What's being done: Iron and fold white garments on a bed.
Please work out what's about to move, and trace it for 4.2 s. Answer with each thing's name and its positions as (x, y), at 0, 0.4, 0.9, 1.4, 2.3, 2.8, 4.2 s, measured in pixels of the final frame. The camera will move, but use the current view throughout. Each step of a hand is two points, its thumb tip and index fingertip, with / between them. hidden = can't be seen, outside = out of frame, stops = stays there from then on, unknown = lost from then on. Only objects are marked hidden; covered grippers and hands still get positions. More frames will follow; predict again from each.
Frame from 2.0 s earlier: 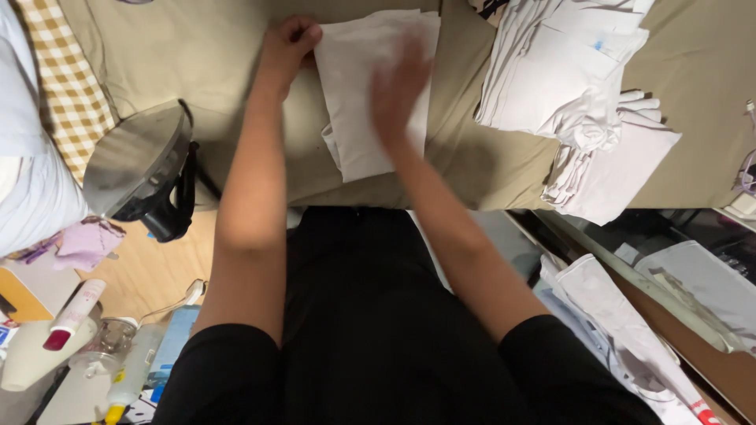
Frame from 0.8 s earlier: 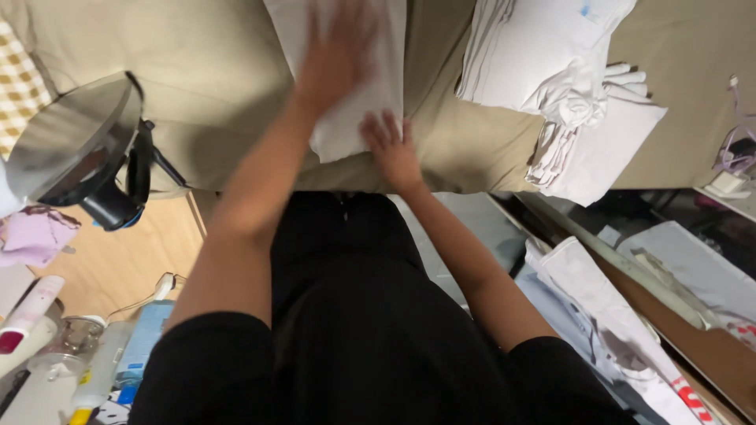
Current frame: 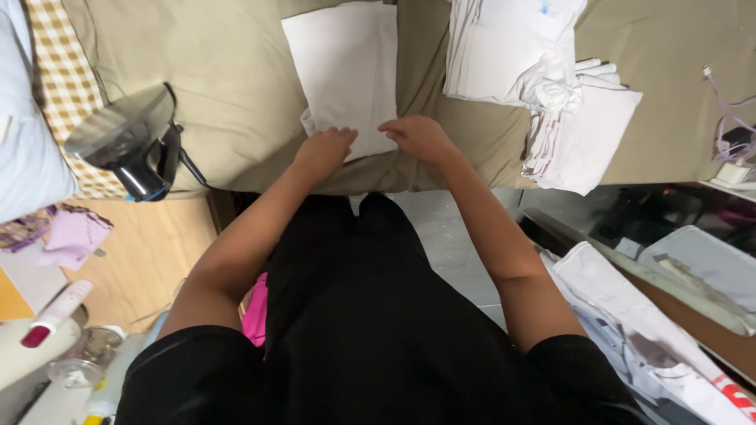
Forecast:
white garment: (347, 78) (370, 93) (372, 89) (389, 72) (379, 113) (394, 128) outside
white sleeveless top: (591, 138) (591, 138) (591, 138) (591, 138) (591, 138) (591, 138) (672, 197)
left hand: (350, 155)/(356, 138) (341, 98)/(320, 89) (349, 87)/(349, 81) (353, 112)/(347, 101) (357, 127)/(356, 103) (386, 140)/(383, 107) (522, 188)/(504, 178)
right hand: (389, 135)/(382, 127) (393, 105)/(403, 93) (398, 72)/(389, 73) (418, 100)/(422, 81) (384, 137)/(390, 109) (390, 139)/(389, 109) (694, 209)/(693, 204)

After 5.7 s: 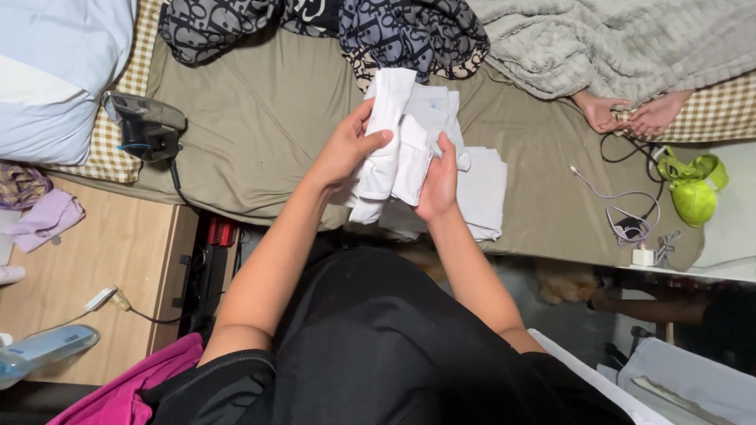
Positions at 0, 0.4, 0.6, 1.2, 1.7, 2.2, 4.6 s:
white sleeveless top: (390, 148) (376, 119) (372, 118) (374, 118) (345, 63) (385, 93) (365, 65)
left hand: (391, 136)/(394, 100) (336, 113)/(334, 74) (317, 93)/(293, 47) (373, 80)/(368, 68) (300, 31)/(298, 10) (354, 94)/(325, 63) outside
right hand: (440, 134)/(397, 124) (441, 94)/(421, 83) (407, 71)/(393, 65) (395, 71)/(389, 67) (424, 51)/(426, 43) (401, 26)/(398, 29) (421, 114)/(423, 112)

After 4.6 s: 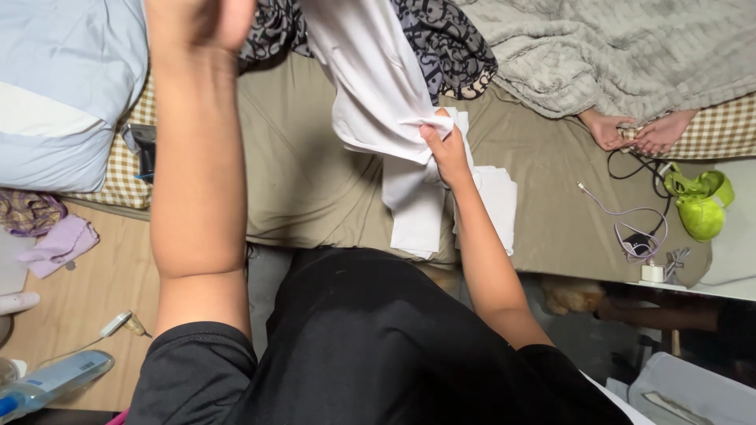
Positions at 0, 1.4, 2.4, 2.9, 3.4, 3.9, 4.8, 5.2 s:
white sleeveless top: (372, 77) (400, 128) (383, 104) (366, 75) (340, 161) (326, 204) (317, 226) (326, 223)
left hand: outside (322, 117)/(332, 113) (355, 35)/(358, 20) (285, 20)/(281, 20) unknown
right hand: (421, 127)/(423, 126) (478, 126)/(475, 114) (463, 94)/(473, 83) (483, 22)/(493, 17) unknown

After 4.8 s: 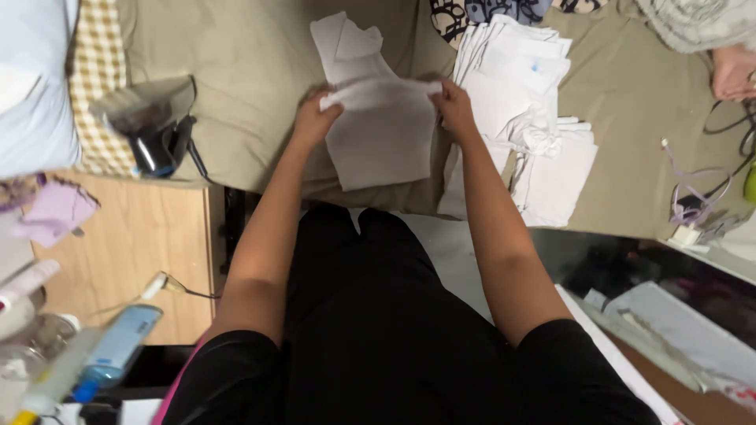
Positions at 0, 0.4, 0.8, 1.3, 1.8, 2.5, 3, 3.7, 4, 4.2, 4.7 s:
white sleeveless top: (378, 120) (389, 98) (399, 88) (395, 93) (417, 72) (403, 143) (416, 150) (528, 226) (577, 254) (562, 239) (472, 237)
white sleeveless top: (555, 175) (555, 175) (555, 175) (555, 175) (555, 175) (555, 175) (555, 175) (555, 175) (555, 175) (555, 175) (624, 214)
left hand: (341, 105)/(333, 90) (360, 71)/(350, 58) (345, 65)/(332, 55) (369, 117)/(359, 120) (356, 76)/(357, 73) (360, 175)/(354, 175) (361, 136)/(342, 109) (459, 192)/(451, 190) (513, 226)/(494, 204) (514, 228)/(496, 199) (522, 218)/(509, 198)
right hand: (430, 95)/(438, 98) (436, 74)/(434, 66) (437, 59)/(440, 49) (414, 109)/(418, 110) (444, 88)/(440, 77) (427, 164)/(425, 159) (395, 162)/(395, 162) (508, 216)/(505, 204) (544, 237)/(549, 227) (577, 249)/(592, 241) (694, 262)/(705, 260)

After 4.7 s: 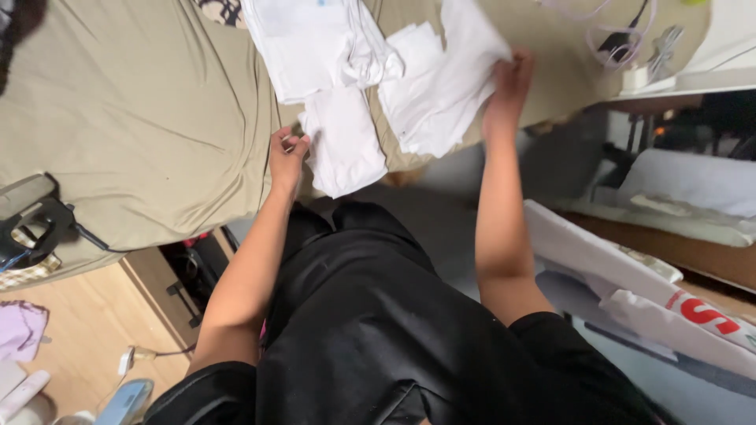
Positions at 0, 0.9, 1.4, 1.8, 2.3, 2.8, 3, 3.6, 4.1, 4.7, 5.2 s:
white sleeveless top: (463, 73) (130, 29) outside outside outside outside outside (109, 186) (104, 166) (151, 151) (149, 150)
left hand: (308, 139)/(289, 128) (42, 201)/(71, 145) outside outside unknown
right hand: (497, 67)/(506, 57) (32, 42)/outside outside outside (21, 174)/(28, 183) (45, 136)/(34, 142) (125, 152)/(116, 166) (200, 170)/(192, 185) (206, 174)/(205, 183) (157, 198)/(173, 190) (144, 199)/(141, 190)

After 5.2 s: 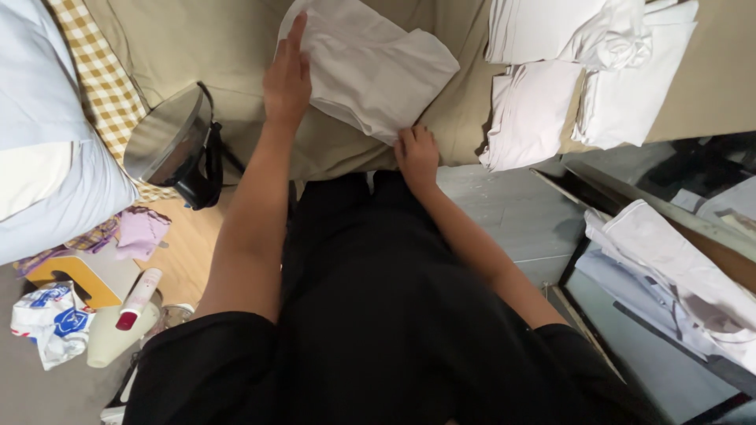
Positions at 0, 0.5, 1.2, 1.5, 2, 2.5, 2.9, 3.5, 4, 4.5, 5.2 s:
white sleeveless top: (370, 66) (371, 62) (357, 76) (358, 73) (335, 66) (297, 49) (298, 45) (299, 50) (300, 47) (344, 59) (571, 143)
left hand: (305, 58)/(300, 15) (353, 61)/(358, 27) (390, 82)/(387, 56) (387, 63)/(400, 41) (384, 141)/(375, 91) (261, 65)/(247, 29) (258, 34)/(251, 14) (352, 92)/(350, 58) (320, 100)/(306, 65) (297, 52)/(284, 34) (567, 169)/(552, 145)
right hand: (397, 141)/(401, 133) (395, 151)/(395, 139) (424, 115)/(429, 114) (414, 109)/(415, 109) (386, 105)/(383, 102) (338, 127)/(331, 106) (309, 156)/(304, 146) (340, 26)/(341, 25) (336, 46)/(341, 39) (357, 83)/(369, 51) (591, 152)/(598, 128)

